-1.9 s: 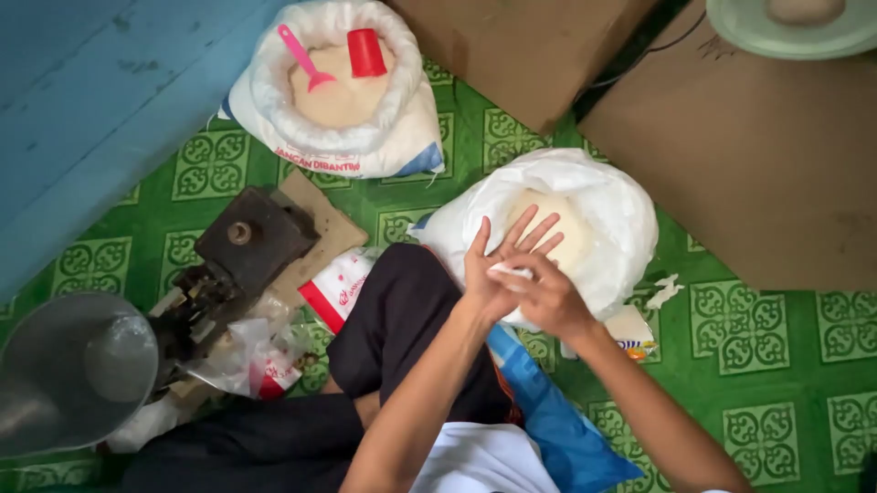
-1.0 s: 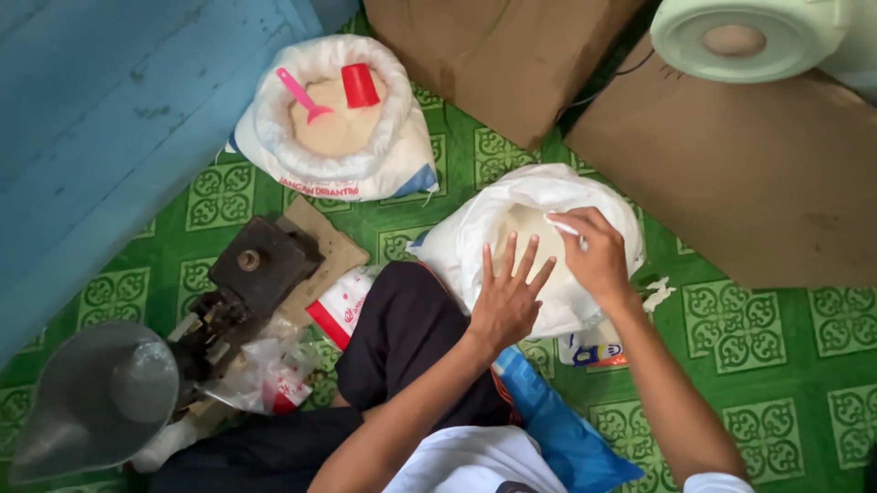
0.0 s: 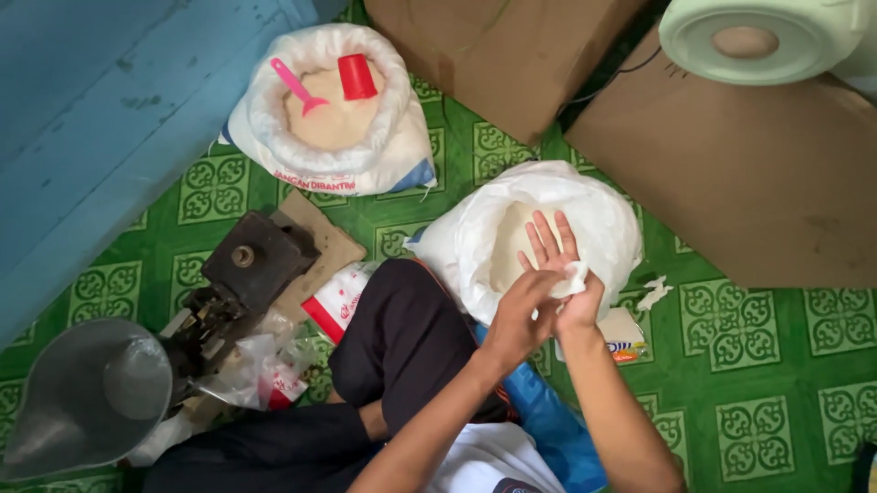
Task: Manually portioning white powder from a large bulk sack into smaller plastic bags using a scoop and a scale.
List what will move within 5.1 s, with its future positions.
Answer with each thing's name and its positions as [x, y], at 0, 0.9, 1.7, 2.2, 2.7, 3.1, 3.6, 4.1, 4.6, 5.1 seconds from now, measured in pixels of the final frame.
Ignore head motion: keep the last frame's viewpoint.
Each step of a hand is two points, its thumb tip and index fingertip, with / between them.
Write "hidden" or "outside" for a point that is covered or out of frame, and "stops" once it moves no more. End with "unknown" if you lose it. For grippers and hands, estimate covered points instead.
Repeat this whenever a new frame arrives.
crumpled white tissue: [571, 281] [553, 254] [594, 263] [591, 278] [531, 249] [486, 228] [526, 253] [522, 273] [532, 275] [545, 253]
left hand: [568, 297]/[572, 273] [547, 256]/[540, 237] [582, 261]/[590, 238] [583, 288]/[584, 267] [546, 288]/[549, 283] [491, 232]/[478, 214] [530, 256]/[530, 241] [461, 232]/[519, 219] [465, 230]/[530, 217] [537, 318]/[543, 257]
right hand: [570, 260]/[559, 211] [626, 240]/[574, 211] [611, 233]/[560, 207] [615, 225]/[561, 198] [487, 310]/[491, 226] [519, 308]/[501, 265] [537, 280]/[534, 237] [517, 277]/[507, 263] [538, 280]/[525, 270] [552, 257]/[532, 245]

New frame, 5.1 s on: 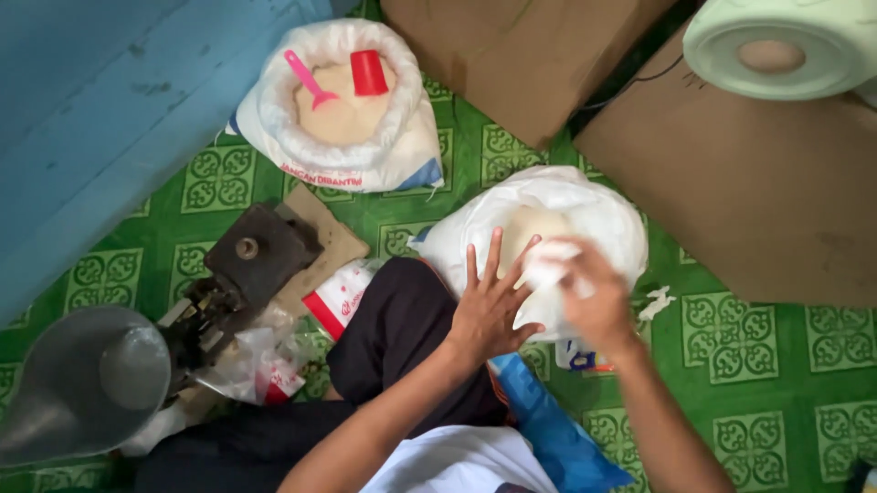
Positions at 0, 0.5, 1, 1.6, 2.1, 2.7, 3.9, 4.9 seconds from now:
crumpled white tissue: [551, 264] [532, 253] [548, 255] [567, 257] [541, 269] [552, 297] [562, 280] [553, 287]
left hand: [539, 329]/[548, 268] [524, 338]/[539, 294] [518, 322]/[530, 305] [533, 298]/[535, 247] [521, 260]/[522, 240] [553, 303]/[553, 292] [562, 286]/[562, 272] [555, 289]/[558, 277]
right hand: [558, 269]/[538, 256] [543, 250]/[528, 246] [578, 240]/[561, 232] [579, 264]/[558, 246] [547, 274]/[531, 258] [612, 259]/[526, 230] [531, 311]/[539, 263] [550, 290]/[586, 219]

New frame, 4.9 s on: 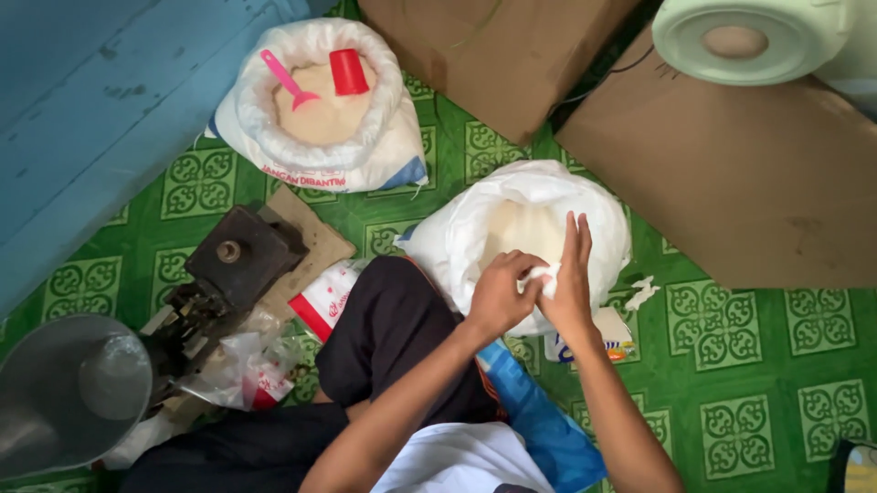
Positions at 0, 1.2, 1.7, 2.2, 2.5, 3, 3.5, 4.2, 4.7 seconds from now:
crumpled white tissue: [541, 279] hidden [508, 246] [512, 254] [514, 259] [518, 268] [525, 261] [553, 262] [521, 238]
left hand: [544, 281]/[546, 269] [527, 252]/[531, 232] [492, 319]/[497, 300] [442, 350]/[453, 341] [418, 352]/[426, 340] [429, 237]/[486, 226] [534, 262]/[529, 247] [565, 270]/[555, 266] [517, 243]/[519, 237]
right hand: [539, 282]/[571, 210] [575, 233]/[569, 212] [492, 238]/[486, 229] [425, 250]/[395, 240] [421, 244]/[410, 235] [524, 268]/[522, 262] [584, 236]/[558, 213] [617, 232]/[594, 183] [619, 230]/[554, 207]

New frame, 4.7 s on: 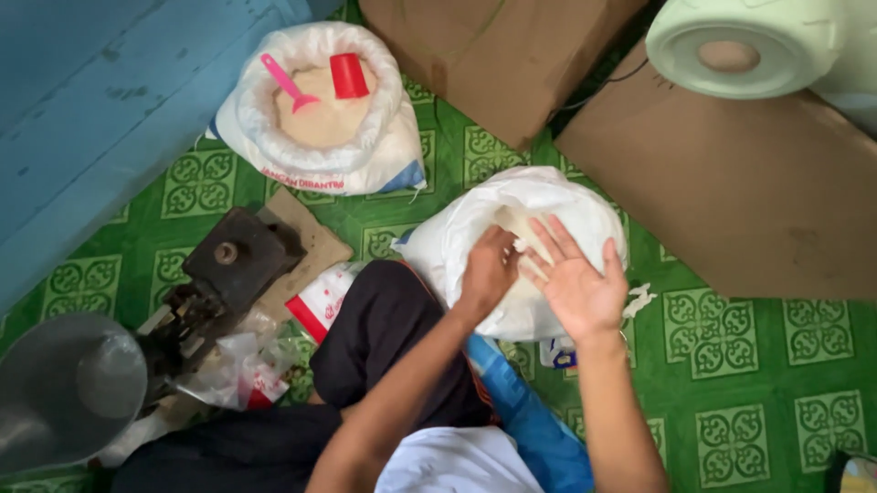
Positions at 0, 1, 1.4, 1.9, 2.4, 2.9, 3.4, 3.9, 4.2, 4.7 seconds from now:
crumpled white tissue: [521, 245] [601, 246] [669, 291] [638, 301] stops
left hand: [517, 251]/[519, 244] [521, 252]/[519, 262] [505, 269]/[509, 259] [509, 282]/[504, 240] [583, 363]/[596, 305] [551, 306]/[552, 242] [470, 294]/[462, 258] [366, 305]/[351, 295] [368, 302]/[355, 290] [361, 295]/[352, 284]
right hand: [618, 241]/[553, 216] [599, 251]/[606, 237] [678, 289]/[685, 283] [601, 319]/[606, 317] [583, 274]/[537, 265] [571, 239]/[590, 212] [656, 286]/[624, 245] [465, 233]/[469, 195] [382, 132]/[375, 101] [285, 73]/[242, 31]

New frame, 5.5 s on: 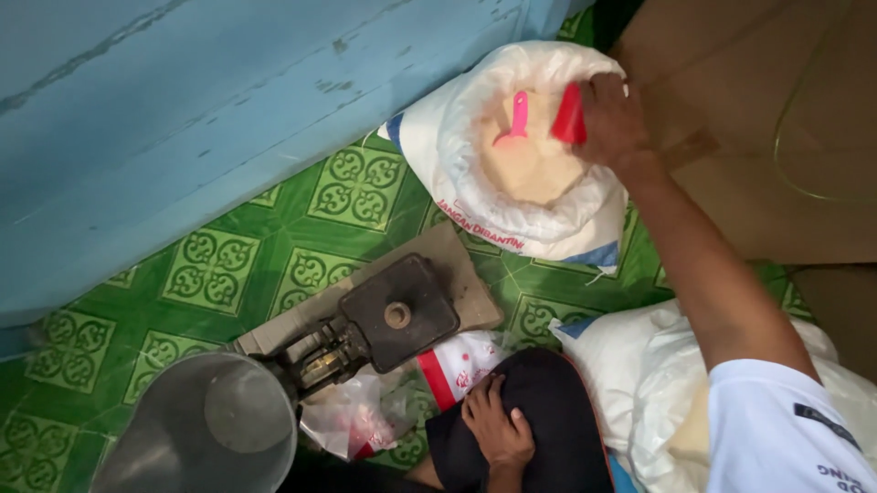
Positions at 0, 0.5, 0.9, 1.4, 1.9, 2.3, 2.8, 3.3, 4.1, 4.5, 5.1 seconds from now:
red plastic cup: [571, 114] [572, 110] [572, 125] [757, 286] [774, 424] [721, 411] stops
left hand: [519, 405]/[504, 376] [517, 405]/[502, 376] [518, 407]/[502, 375] [520, 414]/[506, 383] [517, 420]/[508, 392] [514, 418]/[505, 392] [518, 419]/[498, 397] outside outside/[794, 480] outside [386, 475]/[392, 453]
right hand: [575, 144]/[585, 88] [566, 146]/[596, 86] [586, 124]/[603, 107] [792, 326]/[822, 264] [751, 461]/[828, 438] [711, 451]/[762, 420] [760, 457]/[763, 457] outside outside outside/[810, 486] [357, 450]/[351, 444]

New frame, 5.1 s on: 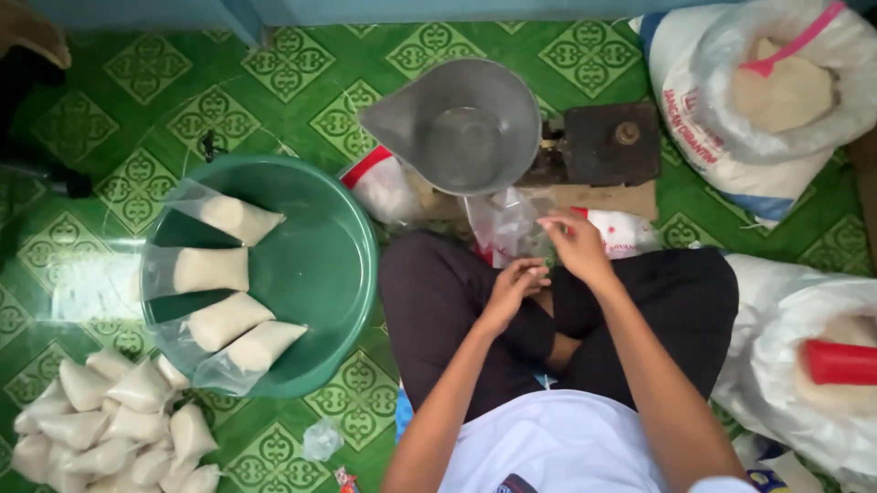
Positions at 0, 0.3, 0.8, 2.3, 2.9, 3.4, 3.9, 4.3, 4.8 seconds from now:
empty clear plastic bag: [503, 222] [503, 222] [536, 215] [582, 331] [585, 330] [584, 328] [577, 328] stops
small brass scale weight: [626, 133] [626, 133] [626, 133] [641, 134] [597, 240] stops
left hand: [535, 270]/[540, 261] [536, 271]/[543, 263] [548, 278]/[551, 264] [562, 324]/[564, 306] stops
right hand: [544, 224]/[539, 219] [516, 220]/[515, 210] [564, 230]/[566, 207] [642, 134]/[647, 128] [599, 245]/[607, 239] [584, 214]/[587, 201] [532, 189]/[540, 138] stops

